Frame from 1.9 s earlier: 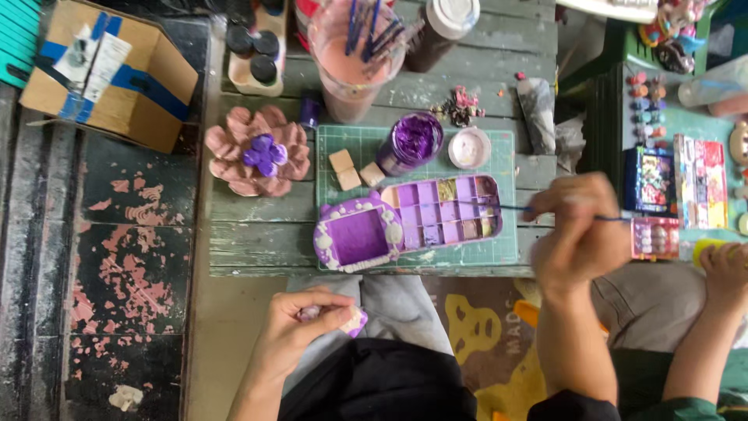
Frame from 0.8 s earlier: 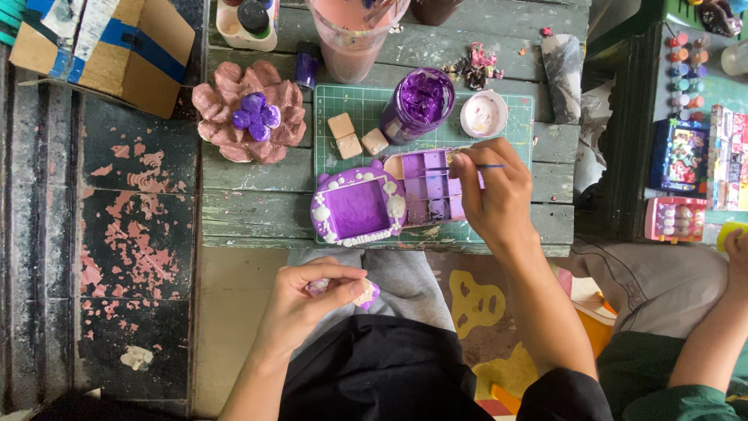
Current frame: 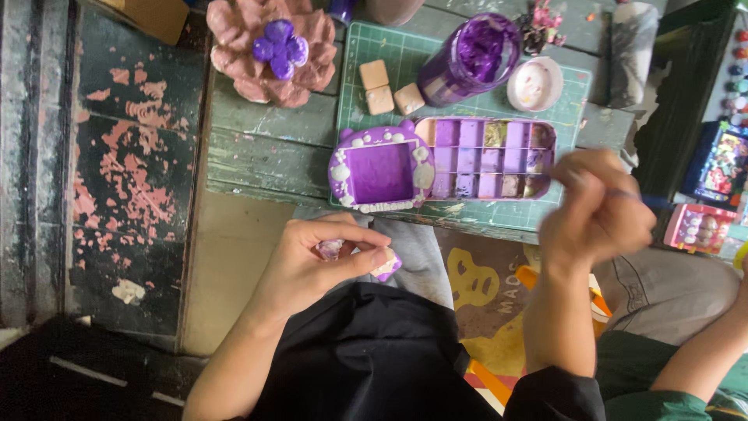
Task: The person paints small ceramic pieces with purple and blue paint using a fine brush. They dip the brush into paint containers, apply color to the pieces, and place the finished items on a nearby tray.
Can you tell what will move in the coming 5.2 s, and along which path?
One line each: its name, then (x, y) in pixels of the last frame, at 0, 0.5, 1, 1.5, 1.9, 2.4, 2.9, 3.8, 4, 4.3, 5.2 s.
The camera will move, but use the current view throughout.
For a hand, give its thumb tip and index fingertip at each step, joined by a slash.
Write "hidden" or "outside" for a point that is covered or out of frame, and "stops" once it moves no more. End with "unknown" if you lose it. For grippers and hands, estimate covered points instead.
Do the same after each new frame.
thin blue paintbrush: (610, 193) (504, 316) (498, 308) (499, 310) (532, 317) (503, 290) (506, 296) (504, 280) (502, 290) (503, 287) (512, 287)
small purple and beige ceramic piece: (386, 263) (386, 272) (389, 276) (389, 282) (390, 283) stops
small crumpled paint-stained tissue: (331, 248) (331, 252) (336, 255) (336, 260) (337, 260) (339, 264) (337, 264) (335, 267) stops
left hand: (378, 260)/(384, 243) (385, 265)/(389, 254) (390, 269)/(393, 255) (387, 273)/(392, 259) (389, 275)/(393, 263) (393, 281)/(397, 270) (392, 281)/(397, 270) (387, 285)/(393, 272) stops
right hand: (579, 165)/(567, 171) (519, 358)/(492, 298) (506, 334)/(487, 293) (505, 344)/(487, 298) (573, 353)/(524, 305) (520, 304)/(491, 285) (518, 319)/(488, 289) (519, 298)/(492, 276) (518, 301)/(488, 282) (517, 298)/(487, 279) (532, 299)/(495, 282)

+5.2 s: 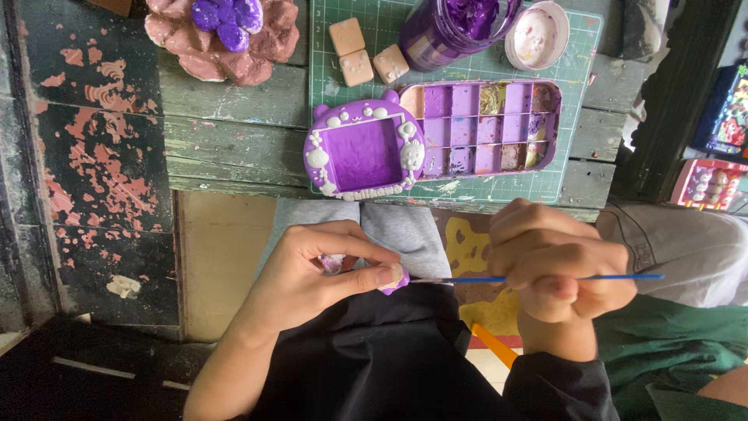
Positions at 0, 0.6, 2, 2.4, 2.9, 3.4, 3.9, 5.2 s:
thin blue paintbrush: (533, 280) (530, 290) (528, 300) (525, 305) (506, 333) stops
small purple and beige ceramic piece: (393, 278) (394, 278) (392, 257) (392, 257) (390, 255) (389, 254) (389, 253) (390, 227)
small crumpled paint-stained tissue: (331, 263) (333, 263) (337, 247) (336, 247) (333, 245) (333, 243) (333, 243) (361, 263)
left hand: (390, 277)/(395, 263) (391, 278)/(397, 265) (382, 254)/(391, 238) (386, 255)/(390, 239) (381, 251)/(385, 238) (381, 252)/(384, 238) (380, 252)/(383, 238) (362, 224)/(383, 217)
right hand: (560, 298)/(511, 271) (557, 310)/(514, 279) (557, 332)/(510, 284) (544, 342)/(508, 293) (515, 380)/(492, 310) (510, 383)/(489, 313) (515, 385)/(490, 311) (554, 399)/(512, 328)

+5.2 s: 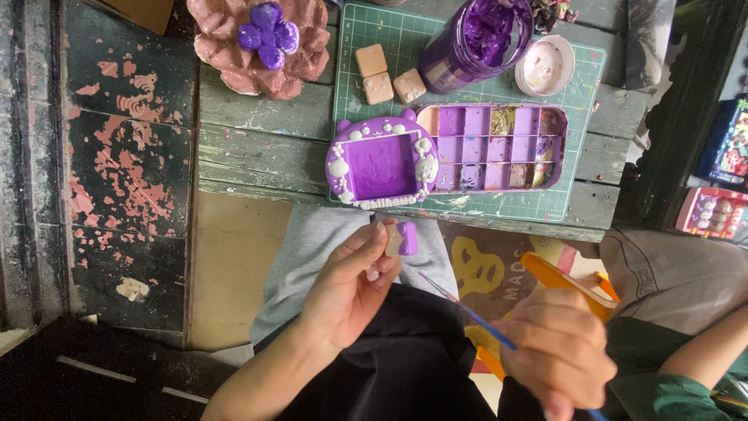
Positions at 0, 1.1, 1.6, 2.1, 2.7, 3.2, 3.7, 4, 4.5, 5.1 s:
thin blue paintbrush: (512, 345) (513, 309) (515, 314) (511, 315) (502, 322) (507, 329) (504, 324) (504, 330) (520, 333) (504, 329)
small crumpled paint-stained tissue: (372, 272) (373, 282) (374, 285) (373, 285) (371, 285) (371, 284) (367, 282) (350, 260) stops
left hand: (375, 234)/(394, 229) (386, 244)/(395, 235) (386, 247)/(396, 243) (385, 247)/(391, 252) (382, 249)/(377, 263) (381, 245)/(384, 261) (378, 252)/(376, 259) (376, 251)/(374, 245) (377, 254)/(371, 246) (382, 253)/(379, 250)
right hand: (559, 410)/(518, 340) (556, 359)/(516, 306) (555, 360)/(518, 307) (545, 359)/(508, 305) (524, 368)/(499, 318) (527, 379)/(504, 326) (520, 368)/(503, 313) (523, 378)/(504, 324) (550, 392)/(521, 326) (528, 374)/(504, 323)

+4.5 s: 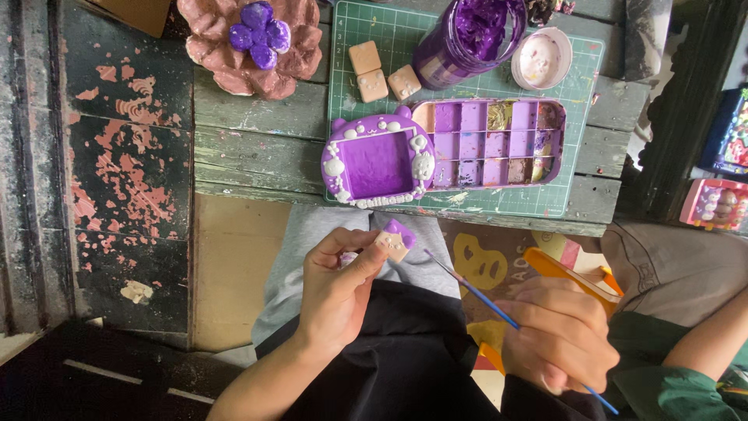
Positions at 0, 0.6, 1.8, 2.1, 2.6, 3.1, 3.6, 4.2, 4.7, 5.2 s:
thin blue paintbrush: (519, 329) (503, 325) (498, 329) (496, 334) stops
small purple and beige ceramic piece: (395, 240) (399, 244) (406, 246) stops
small crumpled paint-stained tissue: (348, 258) (351, 260) (367, 288) stops
left hand: (375, 252)/(369, 244) (380, 251)/(377, 247) (381, 250)/(380, 265) stops
right hand: (550, 388)/(520, 322) (527, 370)/(504, 319) (519, 365)/(498, 320) (512, 374)/(496, 323) (505, 384)/(492, 321) (507, 384)/(496, 322) (510, 386)/(501, 328) (505, 402)/(493, 329) (513, 385)/(496, 331) (515, 383)/(498, 329)

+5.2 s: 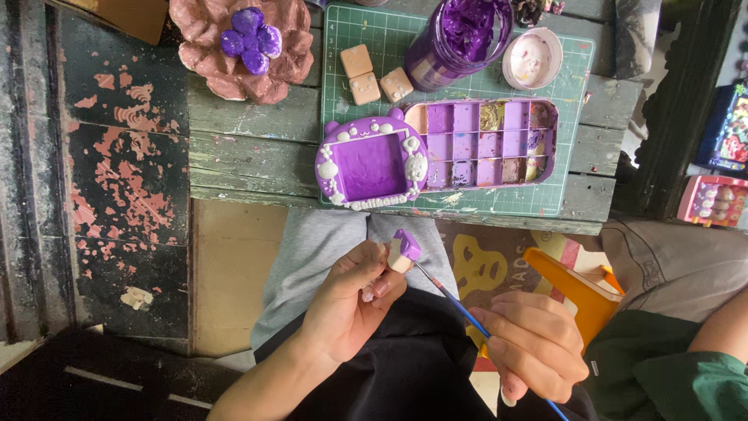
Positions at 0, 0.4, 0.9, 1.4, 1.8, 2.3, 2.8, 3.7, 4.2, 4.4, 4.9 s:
thin blue paintbrush: (490, 338) (501, 339) (495, 337) (521, 339) (500, 334) (506, 328) (519, 328) (514, 334) (514, 332) (525, 312) (551, 276)
small purple and beige ceramic piece: (403, 250) (401, 249) (400, 249) (394, 248) (388, 258) (389, 265) (393, 266) (393, 277) (392, 276) (394, 280) (400, 267)
small crumpled paint-stained tissue: (367, 294) (366, 293) (365, 291) (363, 289) (361, 289) (362, 290) (368, 292) (369, 296) (367, 296) (368, 298) (351, 266)
left hand: (380, 259)/(377, 270) (380, 255)/(371, 275) (377, 257)/(374, 270) (376, 257)/(365, 276) (370, 258)/(372, 268) (371, 265)/(376, 277) (376, 253)/(383, 276) (379, 270)/(376, 281) (378, 267)/(385, 283) (381, 285)/(371, 291) (377, 273)/(375, 255)
right hand: (511, 383)/(494, 329) (532, 407)/(511, 338) (520, 387)/(498, 323) (539, 383)/(504, 322) (542, 372)/(505, 324) (553, 366)/(515, 320) (562, 361)/(520, 318) (558, 364)/(510, 323) (561, 363)/(514, 320) (588, 331)/(536, 305) (614, 288)/(563, 271)

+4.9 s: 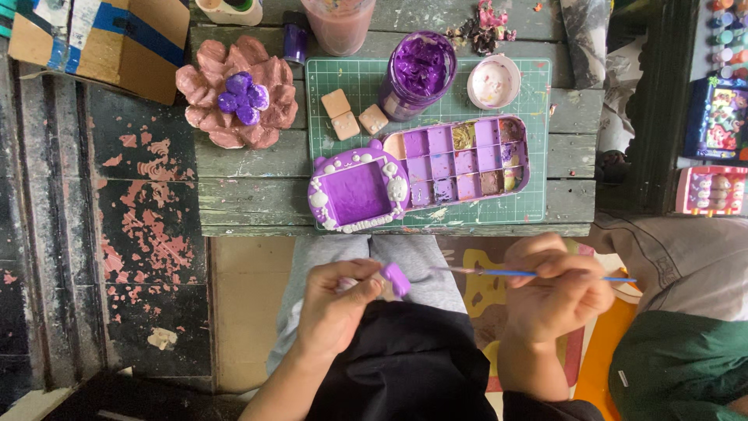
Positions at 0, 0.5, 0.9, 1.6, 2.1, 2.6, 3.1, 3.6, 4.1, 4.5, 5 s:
thin blue paintbrush: (532, 275) (518, 270) (486, 309) (514, 238) (517, 229) (526, 226) (526, 222) (512, 226) (512, 230) (519, 228) (568, 163)
small purple and beige ceramic piece: (393, 281) (371, 250) (376, 251) (320, 203) (299, 212) (297, 208) (295, 199) (309, 147) (317, 144) (315, 141) (313, 137)
small crumpled paint-stained tissue: (346, 284) (328, 276) (333, 277) (287, 245) (262, 254) (260, 251) (260, 241) (264, 186) (273, 179) (270, 179) (254, 200)
left hand: (372, 289)/(368, 272) (367, 269)/(351, 251) (370, 268)/(358, 250) (316, 220)/(303, 214) (298, 228)/(282, 228) (296, 221)/(280, 222) (294, 213)/(278, 213) (303, 158)/(292, 152) (312, 154)/(303, 149) (309, 152)/(298, 140) (272, 167)/(275, 156)
right hand: (589, 279)/(544, 269) (555, 282)/(516, 265) (504, 345)/(482, 296) (544, 246)/(518, 231) (571, 230)/(527, 234) (582, 219)/(533, 232) (593, 214)/(543, 225) (580, 216)/(535, 227) (571, 222)/(530, 231) (569, 220)/(529, 230) (588, 160)/(588, 154)

